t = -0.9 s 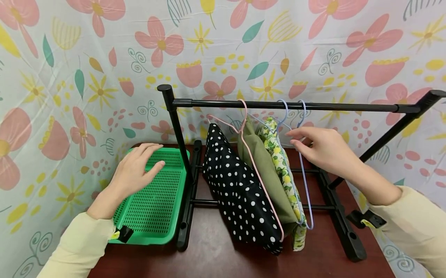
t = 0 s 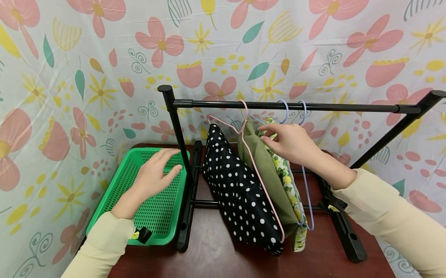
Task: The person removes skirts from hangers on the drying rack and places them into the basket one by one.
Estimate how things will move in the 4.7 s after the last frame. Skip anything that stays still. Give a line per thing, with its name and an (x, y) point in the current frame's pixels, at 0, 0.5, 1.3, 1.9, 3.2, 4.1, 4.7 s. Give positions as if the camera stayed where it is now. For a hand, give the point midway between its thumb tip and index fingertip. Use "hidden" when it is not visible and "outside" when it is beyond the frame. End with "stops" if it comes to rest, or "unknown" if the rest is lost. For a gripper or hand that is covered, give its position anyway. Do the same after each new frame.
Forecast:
black polka-dot skirt: (238, 194) (238, 194) (238, 194) (238, 194) (239, 187) (241, 183) (239, 182)
pink wire hanger: (249, 155) (249, 155) (250, 155) (250, 155) (253, 149) (256, 145) (258, 143)
left hand: (188, 159) (198, 162) (209, 163) (212, 164) (211, 166) (217, 174) (220, 175)
right hand: (267, 135) (253, 136) (244, 136) (244, 133) (244, 124) (246, 120) (252, 121)

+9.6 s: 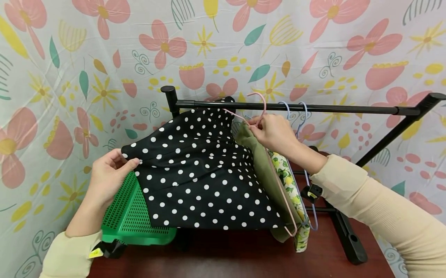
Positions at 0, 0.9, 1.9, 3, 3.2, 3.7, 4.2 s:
black polka-dot skirt: (201, 171) (196, 167) (171, 158) (130, 154) (123, 155) (121, 161) (123, 152)
left hand: (142, 161) (129, 152) (111, 131) (59, 112) (56, 115) (69, 117) (70, 103)

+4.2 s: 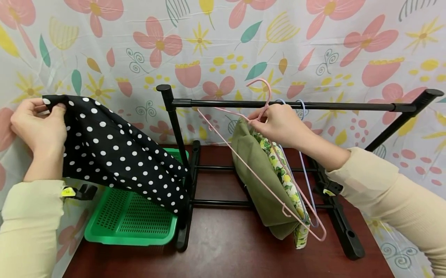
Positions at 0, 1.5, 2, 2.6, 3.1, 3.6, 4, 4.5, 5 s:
black polka-dot skirt: (118, 153) (125, 167) (128, 182) (152, 188) (157, 189) (154, 189) stops
pink wire hanger: (263, 148) (274, 145) (277, 143) (281, 140) (291, 141) (301, 141) (311, 137) (323, 133) (335, 133)
left hand: (63, 103) (96, 143) (114, 167) (146, 189) (154, 204) (160, 212) (161, 215) (163, 216) (165, 214)
right hand: (260, 125) (270, 124) (284, 126) (283, 126) (293, 124) (318, 127) (337, 129) (356, 131) (377, 132)

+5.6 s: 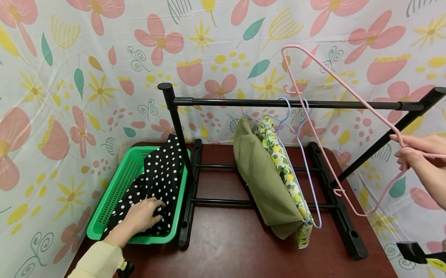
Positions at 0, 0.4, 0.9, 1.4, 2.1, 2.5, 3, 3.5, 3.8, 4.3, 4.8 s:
pink wire hanger: (351, 135) (359, 139) (362, 147) (363, 157) (360, 171) (359, 176) (356, 180) (357, 174) (354, 167) (345, 161) (336, 154)
left hand: (170, 211) (173, 206) (177, 193) (179, 187) (181, 185) (182, 184) (183, 182) (183, 181) (185, 180) (187, 180) (189, 181)
right hand: (405, 139) (411, 147) (408, 160) (406, 171) (397, 184) (397, 187) (391, 186) (380, 172) (372, 164) (358, 151) (342, 139)

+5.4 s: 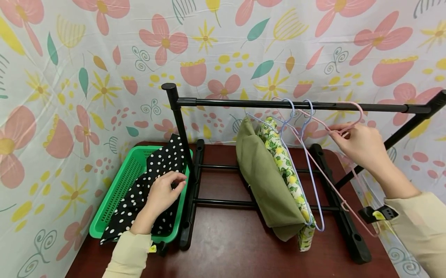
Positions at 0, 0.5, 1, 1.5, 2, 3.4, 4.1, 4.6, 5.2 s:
pink wire hanger: (332, 153) (329, 151) (323, 152) (321, 153) (320, 154) (320, 161) stops
left hand: (193, 181) (195, 182) (196, 180) (198, 177) (200, 177) (203, 174) (206, 176) (209, 176) (212, 176)
right hand: (336, 131) (336, 135) (328, 132) (326, 131) (327, 132) (337, 138) (307, 134) (293, 133) (289, 134)

